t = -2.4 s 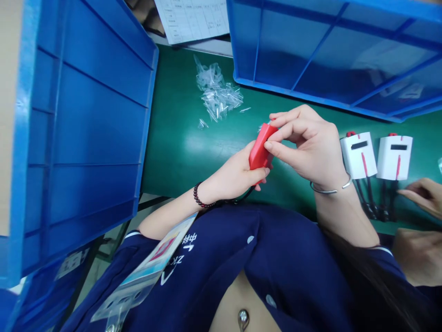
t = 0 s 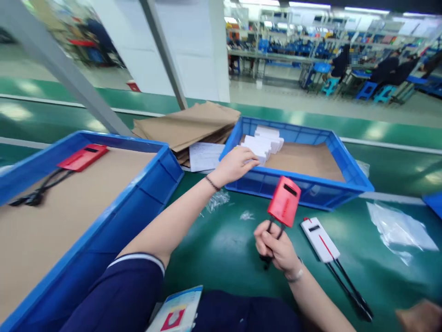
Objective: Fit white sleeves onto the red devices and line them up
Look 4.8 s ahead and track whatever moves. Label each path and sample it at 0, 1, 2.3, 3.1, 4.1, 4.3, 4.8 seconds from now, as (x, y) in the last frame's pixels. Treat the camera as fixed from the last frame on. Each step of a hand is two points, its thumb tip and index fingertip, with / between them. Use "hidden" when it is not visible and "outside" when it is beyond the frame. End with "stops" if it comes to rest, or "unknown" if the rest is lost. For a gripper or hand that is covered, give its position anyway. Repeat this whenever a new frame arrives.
red device with black cables: (285, 202) hidden (282, 218) (287, 219) (208, 223) (204, 222) (199, 220)
plain white sleeve back: (253, 153) (271, 209) (235, 232) (200, 257) (205, 234) (203, 226) (199, 220)
white sleeve front with window: hidden (272, 213) (235, 237) (230, 235) (230, 235) (230, 235) (235, 241)
left hand: (260, 167)/(262, 169) (252, 203)/(258, 196) (217, 231)/(218, 236) (189, 243)/(206, 238) (192, 222)/(218, 213) (184, 216)/(209, 208) (203, 227)/(204, 216)

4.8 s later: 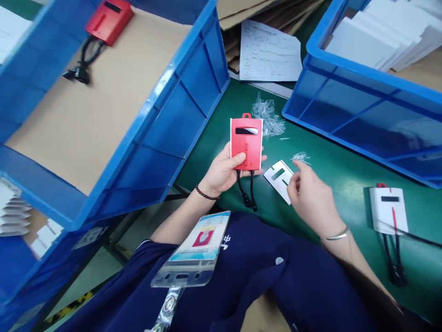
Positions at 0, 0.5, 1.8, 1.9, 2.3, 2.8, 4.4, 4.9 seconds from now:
red device with black cables: (246, 143) (256, 151) (290, 170) (290, 170) (290, 171) (270, 164) (298, 159) (294, 166)
plain white sleeve back: (245, 144) (258, 151) hidden hidden hidden (303, 166) hidden hidden
white sleeve front with window: (281, 180) (313, 175) (298, 171) (298, 172) (299, 173) (277, 165) (300, 158) (295, 167)
left hand: (252, 154)/(250, 140) (263, 164)/(263, 147) (302, 186)/(299, 168) (302, 188)/(300, 170) (299, 190)/(301, 173) (290, 176)/(289, 167) (286, 168)/(283, 175) (294, 210)/(312, 188)
right hand: (288, 181)/(288, 162) (305, 178)/(325, 147) (331, 155)/(313, 152) (333, 156)/(312, 157) (330, 166)/(321, 149) (300, 184)/(307, 179) (319, 167)/(324, 152) unknown

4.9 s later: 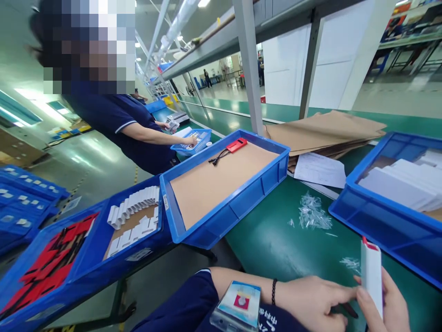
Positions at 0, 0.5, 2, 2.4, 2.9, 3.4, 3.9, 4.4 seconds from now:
red device with black cables: (348, 272) (343, 281) outside stops
red device with black cables: (236, 145) (236, 145) (243, 137) (323, 234) (350, 261) (365, 273) (342, 270) (343, 267)
white sleeve front with window: (348, 272) (343, 282) outside stops
left hand: (350, 331)/(374, 311) (368, 319)/(369, 302) (230, 161)/(230, 155) (332, 316)/(310, 303) (342, 311)/(335, 297) (346, 295)/(338, 248) (361, 293)/(355, 267) (349, 290)/(353, 265)

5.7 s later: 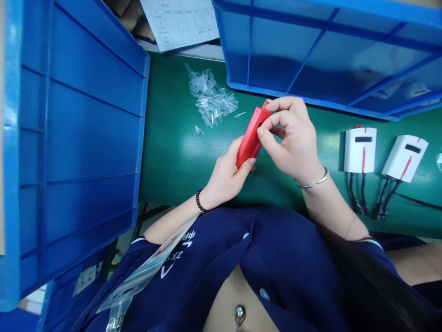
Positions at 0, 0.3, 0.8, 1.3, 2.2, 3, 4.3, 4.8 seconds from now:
red device with black cables: (253, 136) (250, 133) (193, 110) outside (397, 124) (378, 88) hidden hidden
plain white sleeve back: hidden hidden outside outside (279, 138) (244, 142) (245, 141) (222, 175)
white sleeve front with window: hidden hidden hidden hidden (281, 146) (244, 146) (239, 154) (242, 167)
left hand: (258, 158)/(253, 135) (253, 155)/(247, 133) (193, 120)/(201, 105) outside (285, 135)/(277, 116) (238, 152)/(227, 129) (224, 146)/(233, 152) (196, 160)/(211, 154)
right hand: (261, 130)/(263, 133) (271, 117)/(278, 118) (269, 137)/(265, 137) (323, 156)/(306, 144) (290, 151)/(291, 171) (316, 121)/(306, 136) unknown

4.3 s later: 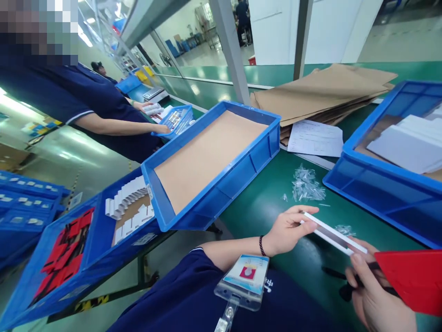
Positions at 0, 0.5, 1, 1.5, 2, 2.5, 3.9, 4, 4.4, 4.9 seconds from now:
red device with black cables: hidden hidden (379, 247) (322, 215) (309, 213) (280, 186) (351, 243) (353, 245) (360, 252) (336, 217)
plain white sleeve back: (335, 232) (291, 242) (286, 217) (310, 227) (303, 215) (278, 186) hidden hidden hidden (349, 219)
white sleeve front with window: (331, 240) (324, 250) (318, 259) (318, 259) (318, 259) (315, 257) (354, 244) (355, 247) (362, 253) (335, 217)
left hand: (319, 226)/(318, 233) (278, 218)/(291, 221) (268, 197)/(292, 202) (296, 202)/(337, 212) (286, 191)/(320, 201) (277, 187)/(288, 181) (357, 251)/(360, 234) (359, 256)/(359, 239) (356, 267)/(351, 251) (335, 223)/(336, 219)

